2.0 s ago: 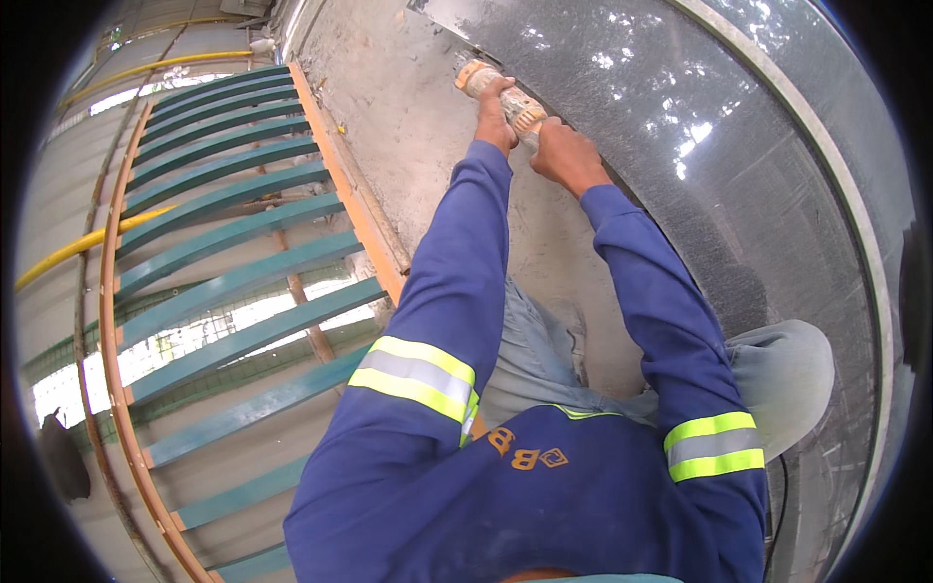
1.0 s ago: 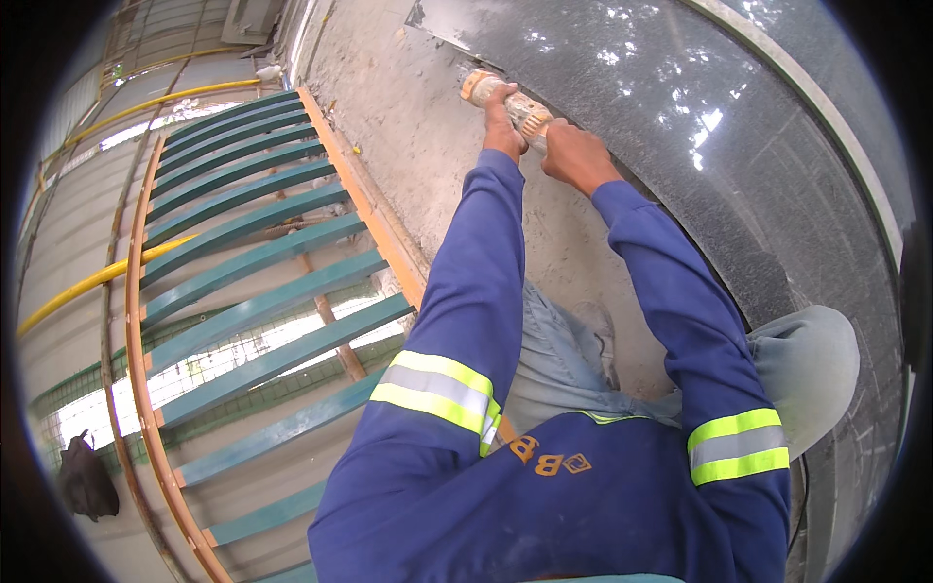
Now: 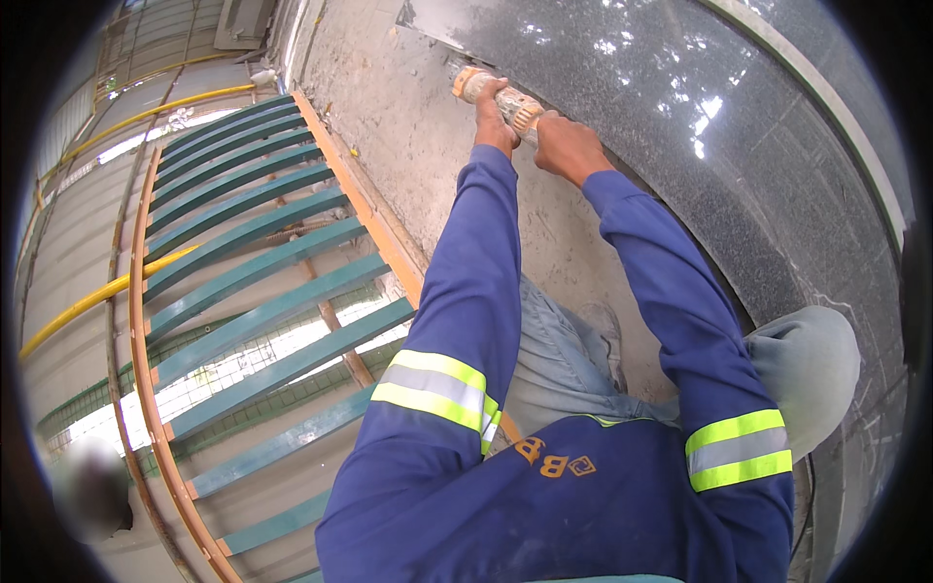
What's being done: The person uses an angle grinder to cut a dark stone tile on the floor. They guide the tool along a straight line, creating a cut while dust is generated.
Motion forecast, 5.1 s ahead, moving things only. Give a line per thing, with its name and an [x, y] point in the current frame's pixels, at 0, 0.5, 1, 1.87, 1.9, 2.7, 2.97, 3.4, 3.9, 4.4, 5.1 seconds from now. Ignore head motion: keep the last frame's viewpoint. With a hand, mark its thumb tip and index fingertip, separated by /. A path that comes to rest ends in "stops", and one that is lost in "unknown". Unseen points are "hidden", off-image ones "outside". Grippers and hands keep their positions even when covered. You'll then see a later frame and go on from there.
right hand: [550, 150]/[554, 132] [555, 156]/[560, 137] [558, 157]/[563, 140] [551, 155]/[553, 137] [553, 156]/[555, 139] [556, 156]/[558, 138] [553, 154]/[555, 134] [557, 158]/[559, 138] [561, 162]/[564, 142] [554, 154]/[558, 137] [562, 164]/[566, 145]

